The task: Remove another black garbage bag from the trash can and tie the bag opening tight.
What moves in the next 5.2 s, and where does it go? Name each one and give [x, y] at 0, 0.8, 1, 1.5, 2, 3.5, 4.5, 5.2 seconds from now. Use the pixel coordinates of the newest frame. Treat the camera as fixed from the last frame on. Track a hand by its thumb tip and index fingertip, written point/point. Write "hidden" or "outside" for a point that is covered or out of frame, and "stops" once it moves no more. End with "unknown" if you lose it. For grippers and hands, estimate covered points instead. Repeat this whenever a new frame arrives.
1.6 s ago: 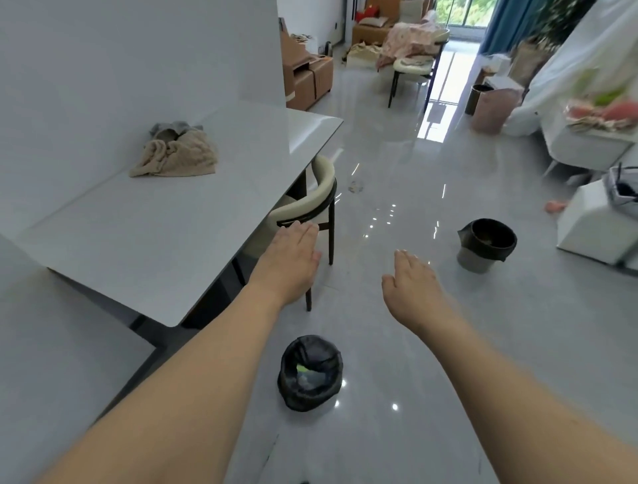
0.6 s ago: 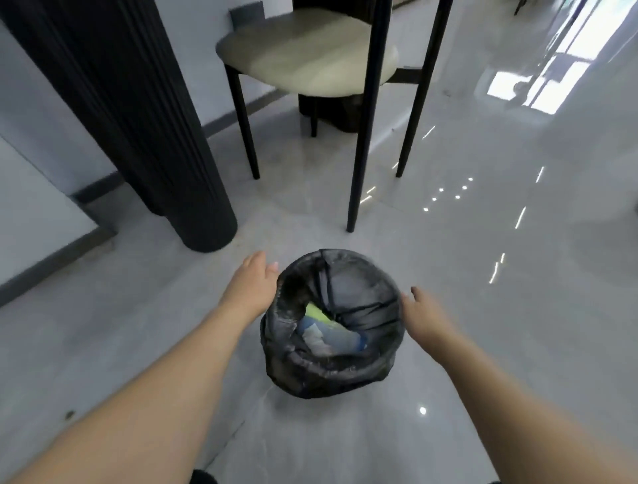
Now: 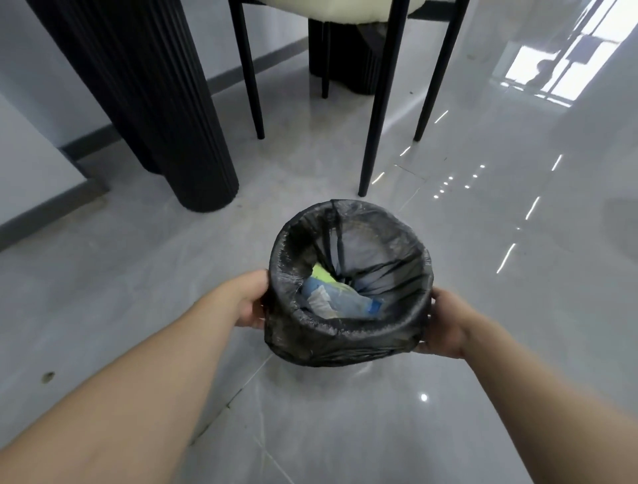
small black garbage bag: [349, 283] [356, 265] [352, 263] [354, 264] [355, 258] outside [101, 256] [119, 294]
left hand: [292, 286]/[300, 294] [271, 257]/[280, 257] [269, 249]/[280, 249] [259, 245]/[274, 244] [262, 173]/[273, 179] outside [137, 225]/[132, 228] [144, 301]/[119, 294]
right hand: [415, 291]/[398, 306] [421, 256]/[408, 262] [419, 258]/[414, 260] [419, 251]/[411, 245] [438, 200]/[428, 205] [138, 75]/[115, 91] [215, 149]/[194, 145] [185, 234]/[196, 240]

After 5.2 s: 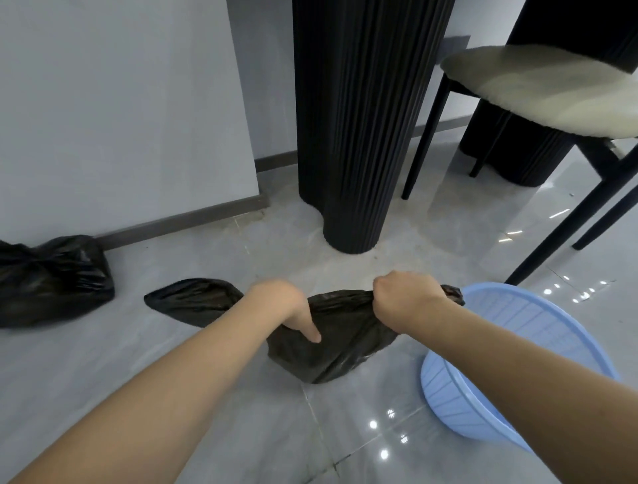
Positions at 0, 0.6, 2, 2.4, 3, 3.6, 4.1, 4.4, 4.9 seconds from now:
small black garbage bag: [327, 331] [311, 378] [342, 364] [352, 354] [350, 376] [338, 381] [346, 383] [354, 389] [360, 389]
left hand: [323, 337]/[291, 317] [248, 409]/[246, 398] [299, 372]/[298, 370] [274, 420]/[287, 406] [304, 403]/[297, 390] [312, 331]/[330, 337] [346, 313]/[348, 318] [346, 308]/[347, 314] [363, 310]/[361, 316]
right hand: [380, 290]/[384, 298] [340, 411]/[353, 446] [390, 347]/[376, 359] [417, 314]/[415, 311] [353, 352]/[337, 332] [350, 386]/[325, 364] [353, 373]/[345, 366] [360, 372]/[348, 355] [369, 371]/[352, 345]

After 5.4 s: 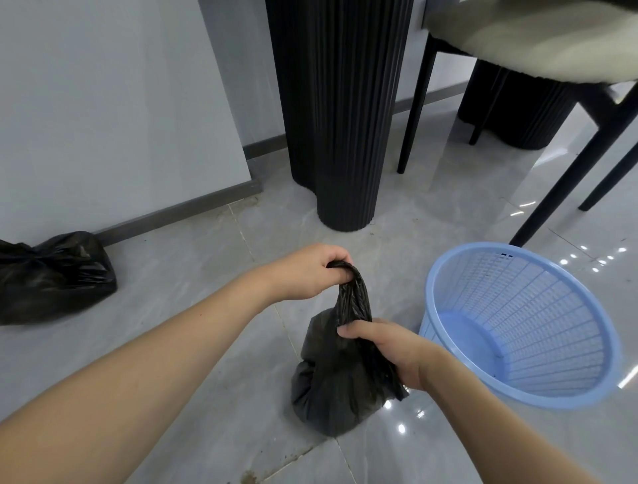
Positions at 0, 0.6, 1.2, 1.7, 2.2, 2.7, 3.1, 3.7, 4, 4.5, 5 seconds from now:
small black garbage bag: [342, 366] [340, 344] [335, 344] [346, 384] [352, 365] [357, 386] [352, 386] [356, 384] [356, 385] [355, 392] [358, 376]
left hand: [355, 273]/[355, 280] [335, 266]/[335, 277] [361, 252]/[359, 259] [338, 297]/[341, 307] [346, 330]/[344, 307] [337, 351]/[348, 343] [326, 340]/[361, 329] [337, 343]/[359, 344] [340, 342]/[355, 350] [332, 345]/[349, 340] [345, 350]/[342, 334]
right hand: [340, 337]/[334, 344] [358, 300]/[362, 305] [340, 328]/[322, 339] [357, 353]/[362, 360] [375, 340]/[368, 334] [369, 359]/[380, 368] [365, 356]/[385, 369] [370, 354]/[382, 366] [377, 346]/[366, 315] [382, 357]/[376, 369] [385, 339]/[363, 338]

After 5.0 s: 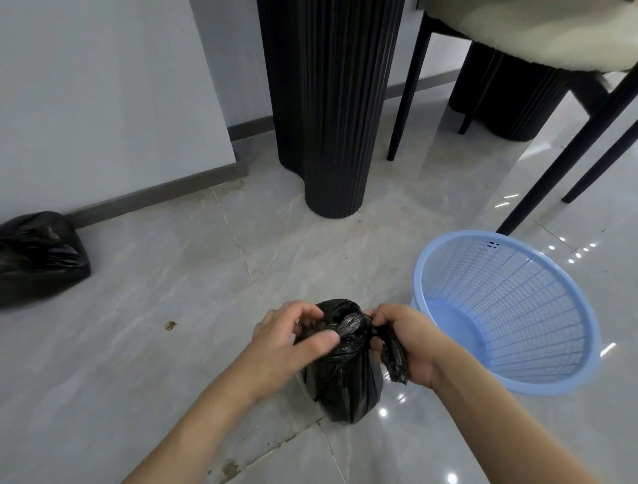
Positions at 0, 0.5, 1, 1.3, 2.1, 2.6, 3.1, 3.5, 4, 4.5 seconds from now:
small black garbage bag: [344, 364] [329, 370] [322, 379] [318, 373] [314, 383] [339, 371] [334, 406] [336, 390] [342, 396] [342, 382]
left hand: [331, 338]/[328, 321] [257, 327]/[272, 330] [265, 360]/[272, 372] [258, 323]/[273, 326] [271, 351]/[270, 348] [301, 375]/[300, 374] [299, 324]/[308, 325] [311, 328]/[318, 336] [320, 334]/[319, 334] [320, 360]/[327, 356]
right hand: [372, 326]/[350, 326] [360, 311]/[372, 329] [346, 360]/[363, 376] [347, 349]/[369, 375] [355, 354]/[367, 377] [343, 338]/[335, 332] [332, 385]/[347, 392] [350, 376]/[352, 372] [352, 361]/[351, 359] [348, 361]/[361, 368]

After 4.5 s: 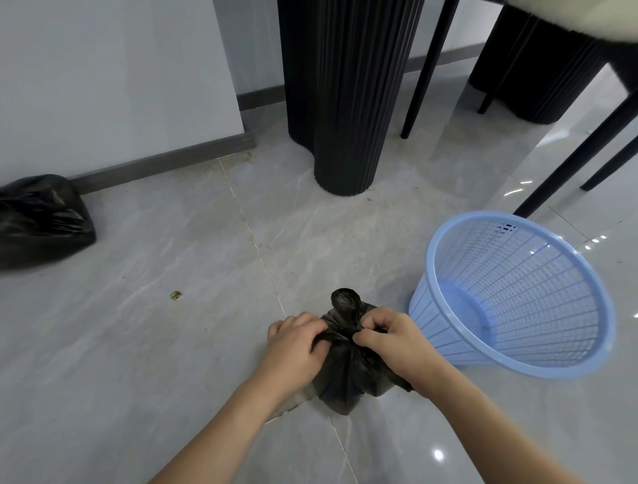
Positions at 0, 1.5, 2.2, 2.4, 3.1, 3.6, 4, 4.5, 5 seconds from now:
small black garbage bag: [348, 356] [349, 359] [354, 359] [348, 358] [340, 351] [331, 347] [342, 348] [337, 333] [313, 245]
left hand: [326, 334]/[333, 331] [317, 324]/[325, 324] [329, 331]/[330, 341] [318, 322]/[319, 335] [307, 319]/[299, 337] [286, 306]/[284, 319] [322, 342]/[326, 315] [311, 309]/[319, 316] [276, 211]/[288, 213]
right hand: [355, 336]/[368, 343] [366, 347]/[363, 360] [382, 350]/[360, 347] [374, 334]/[361, 332] [375, 320]/[373, 331] [361, 336]/[362, 350] [368, 332]/[365, 333] [368, 310]/[357, 311] [346, 207]/[343, 227]

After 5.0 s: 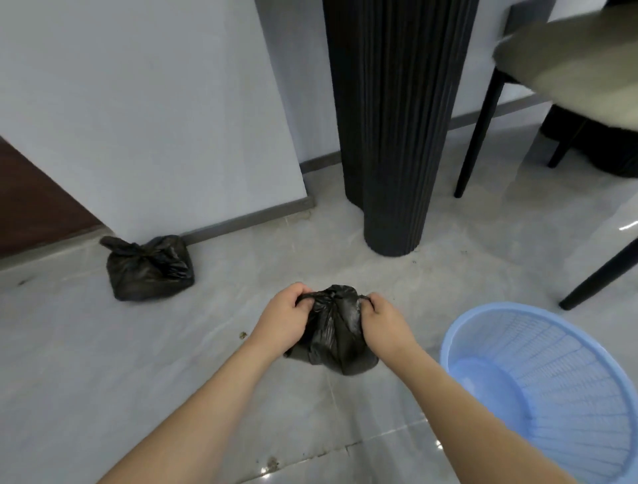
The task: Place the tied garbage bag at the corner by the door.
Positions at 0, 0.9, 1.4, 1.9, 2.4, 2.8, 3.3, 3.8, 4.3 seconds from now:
small black garbage bag: [335, 329] hidden outside [128, 187] [196, 232] [191, 220] [191, 220] [191, 220] hidden

